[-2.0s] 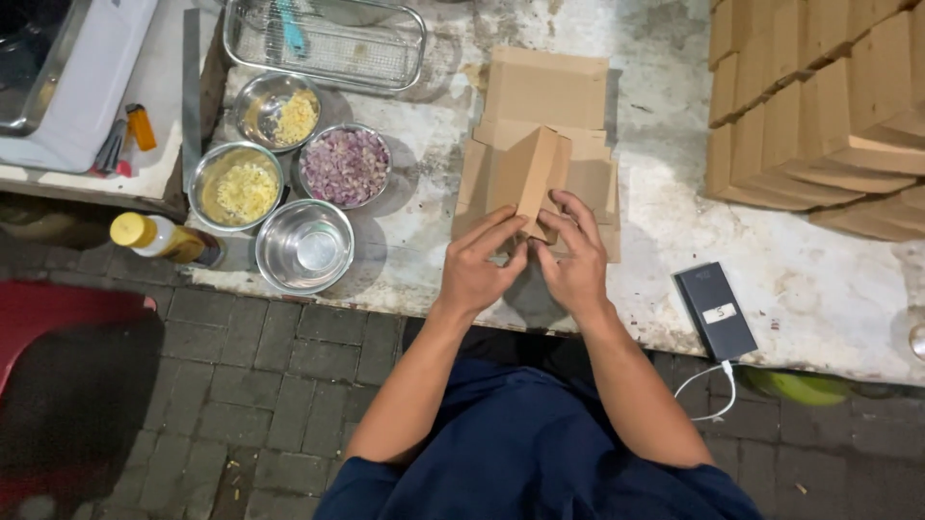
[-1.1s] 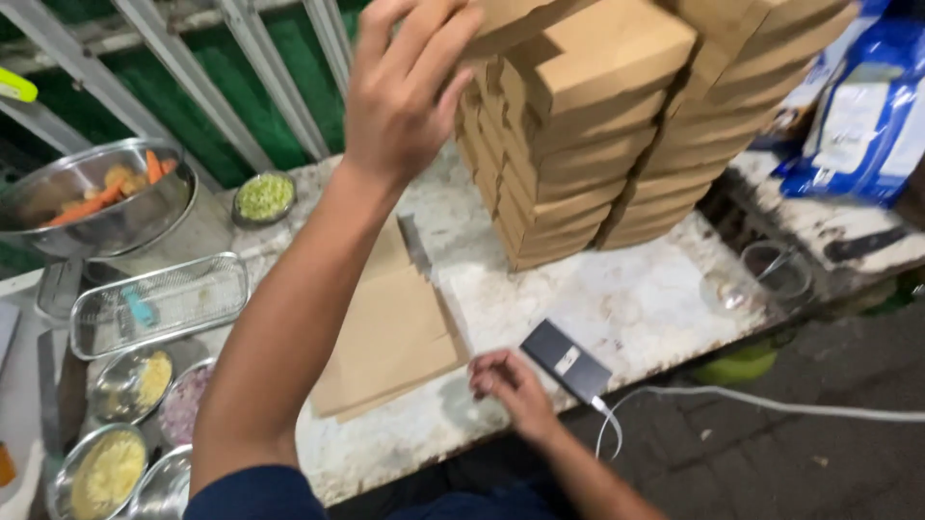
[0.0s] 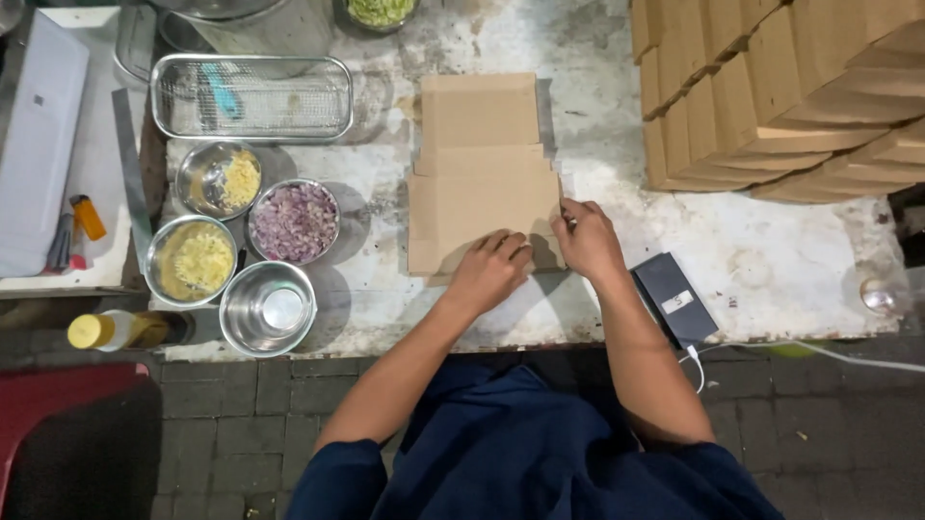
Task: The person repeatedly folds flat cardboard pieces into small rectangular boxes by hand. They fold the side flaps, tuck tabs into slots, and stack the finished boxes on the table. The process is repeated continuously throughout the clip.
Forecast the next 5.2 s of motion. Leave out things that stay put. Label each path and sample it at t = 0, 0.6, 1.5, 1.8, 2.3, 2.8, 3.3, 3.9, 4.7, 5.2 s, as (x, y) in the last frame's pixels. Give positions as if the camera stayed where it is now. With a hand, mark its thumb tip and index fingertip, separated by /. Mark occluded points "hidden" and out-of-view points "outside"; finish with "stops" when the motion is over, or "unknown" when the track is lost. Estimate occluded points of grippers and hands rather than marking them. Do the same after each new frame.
brown cardboard folding box: (481, 179) (476, 179) (473, 174) (466, 175) (487, 183) (533, 179) (529, 177) (532, 162) (538, 158) (517, 181)
left hand: (524, 274)/(530, 250) (507, 270)/(506, 267) (528, 255)/(527, 239) (526, 255)/(523, 238) (524, 254)/(527, 244) (467, 226)/(430, 203) (483, 243)/(490, 239) (508, 252)/(507, 252) (520, 264)/(515, 267) (456, 246)/(450, 251)
right hand: (560, 219)/(566, 203) (549, 203)/(552, 208) (533, 244)/(542, 230) (529, 249)/(536, 232) (528, 262)/(541, 254) (594, 245)/(602, 234) (517, 268)/(514, 261) (524, 261)/(527, 253) (526, 277)/(515, 250) (588, 240)/(611, 216)

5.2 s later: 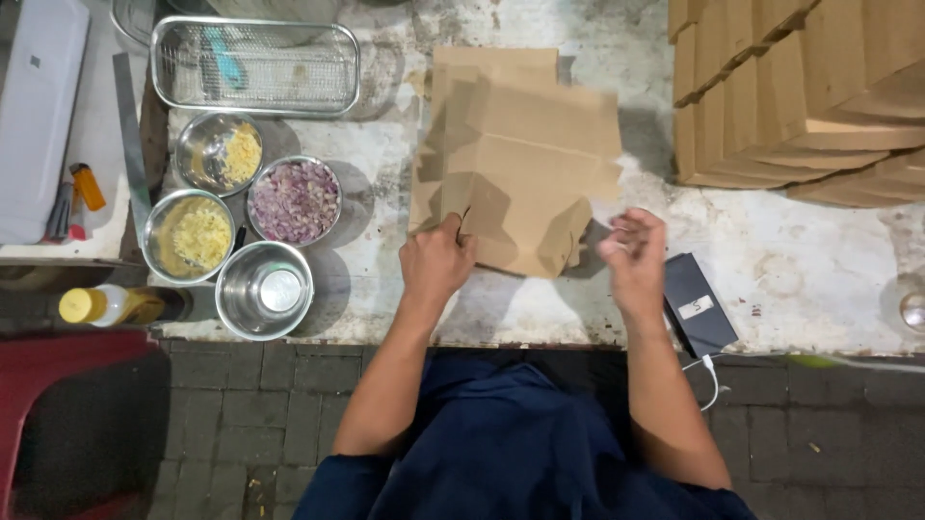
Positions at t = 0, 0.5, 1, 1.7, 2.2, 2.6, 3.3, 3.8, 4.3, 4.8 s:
brown cardboard folding box: (529, 170) (513, 165) (501, 182) (491, 204) (546, 198) (525, 185) (572, 226) (588, 262) (589, 250) (532, 236)
left hand: (461, 236)/(455, 241) (572, 195)/(557, 172) (540, 225)/(543, 221) (530, 243)/(533, 234) (494, 239)/(467, 221) (519, 231)/(455, 186) (537, 250)/(527, 249) (545, 245)/(542, 246) (551, 252)/(546, 254) (460, 213)/(475, 194)
right hand: (602, 236)/(629, 212) (551, 234)/(572, 197) (565, 229)/(564, 242) (554, 239)/(558, 226) (596, 230)/(584, 225) (578, 226)/(586, 223) (552, 234)/(555, 232) (556, 248)/(549, 233) (545, 256)/(548, 242) (563, 257)/(573, 242)

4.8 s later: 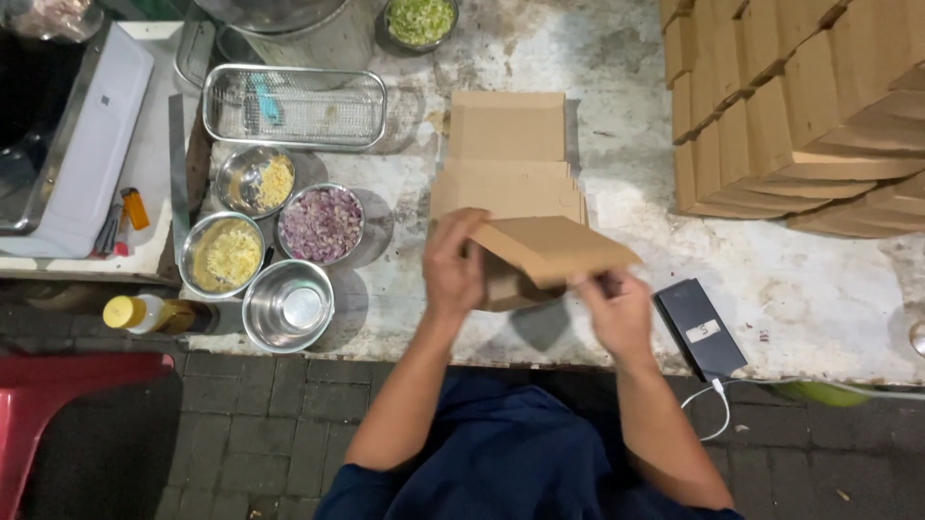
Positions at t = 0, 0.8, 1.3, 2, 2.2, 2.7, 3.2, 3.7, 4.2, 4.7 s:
brown cardboard folding box: (542, 257) (549, 250) (520, 216) (510, 220) (509, 222) (511, 218) (548, 252) (588, 232) (584, 249) (572, 252)
left hand: (475, 233)/(489, 215) (498, 227)/(503, 239) (570, 259)/(548, 244) (548, 265)/(545, 263) (544, 264)/(546, 261) (547, 268)/(558, 265) (482, 232)/(478, 250) (534, 263)/(537, 249) (539, 265)/(542, 258) (532, 271)/(534, 271)
right hand: (572, 279)/(581, 265) (588, 248)/(601, 236) (562, 265)/(567, 255) (556, 269)/(565, 265) (553, 267)/(563, 262) (557, 268)/(581, 243) (621, 247)/(652, 218) (556, 259)/(558, 251) (559, 263)/(558, 267) (552, 266)/(554, 261)

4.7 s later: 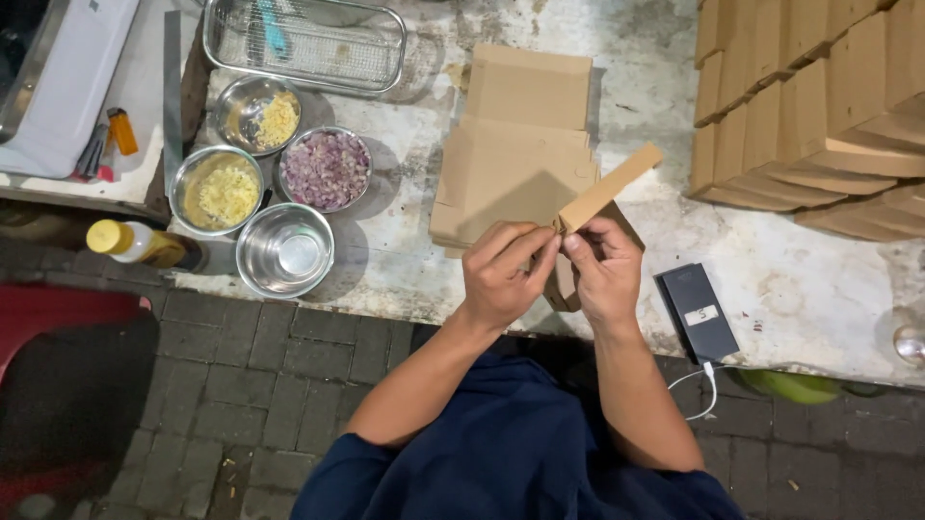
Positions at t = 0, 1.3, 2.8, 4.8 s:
brown cardboard folding box: (596, 217) hidden (575, 178) hidden
left hand: (556, 230)/(559, 230) (521, 208)/(501, 169) (546, 234)/(553, 216) outside
right hand: (569, 232)/(570, 227) (463, 139)/(443, 133) (556, 227)/(595, 185) (613, 293)/(607, 290)

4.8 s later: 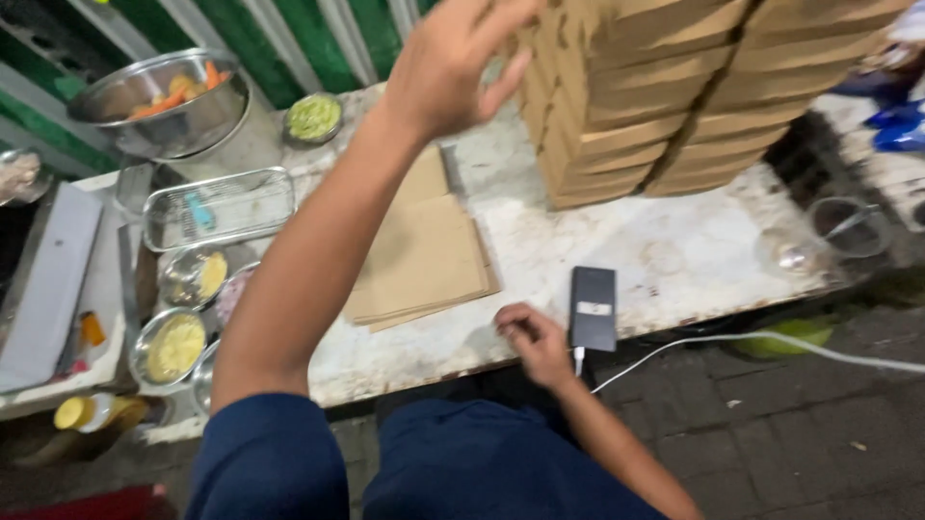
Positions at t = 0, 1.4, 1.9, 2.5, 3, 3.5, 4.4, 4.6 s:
brown cardboard folding box with hole: (419, 246) (426, 224) (416, 231) (415, 228) (422, 229) (423, 233) (433, 243) (421, 220)
left hand: (520, 48)/(537, 9) (454, 284)/(453, 275) (445, 281)/(443, 277) (448, 285)/(444, 277) (454, 276)/(441, 278) (454, 266)/(443, 276) (439, 272)/(435, 272) (437, 268)/(428, 264)
right hand: (506, 326)/(501, 325) (458, 247)/(457, 251) (475, 253)/(477, 244) (459, 272)/(460, 268) (477, 281)/(471, 281) (471, 293)/(473, 288) (453, 248)/(466, 240) (449, 224)/(451, 222)

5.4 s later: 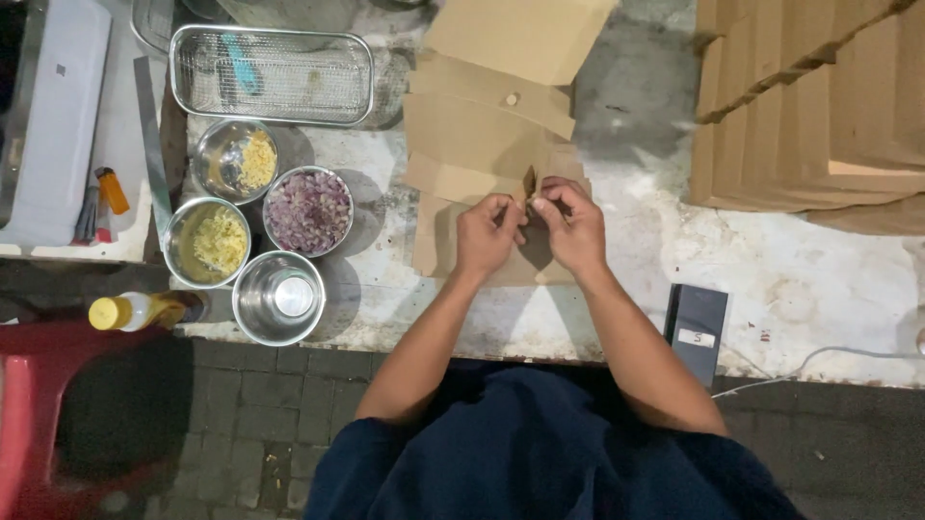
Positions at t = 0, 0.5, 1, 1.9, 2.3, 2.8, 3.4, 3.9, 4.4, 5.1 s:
brown cardboard folding box with hole: (491, 116) (500, 121) (494, 126) (535, 120) (506, 116) (505, 137) (515, 128) (517, 133) (535, 137) (520, 164)
left hand: (514, 205)/(520, 213) (521, 207)/(523, 201) (532, 200)/(536, 186) (472, 174)/(438, 154) (486, 214)/(493, 216) (488, 222)/(495, 221) (516, 228)/(517, 230) (533, 236)/(530, 234) (503, 228)/(495, 230) (459, 216)/(451, 208)
right hand: (535, 199)/(544, 203) (537, 201)/(544, 208) (540, 205)/(535, 200) (577, 205)/(584, 197) (529, 244)/(534, 209) (526, 245)/(527, 244) (538, 231)/(538, 221) (538, 230)/(541, 216) (537, 264)/(519, 228) (559, 219)/(579, 168)

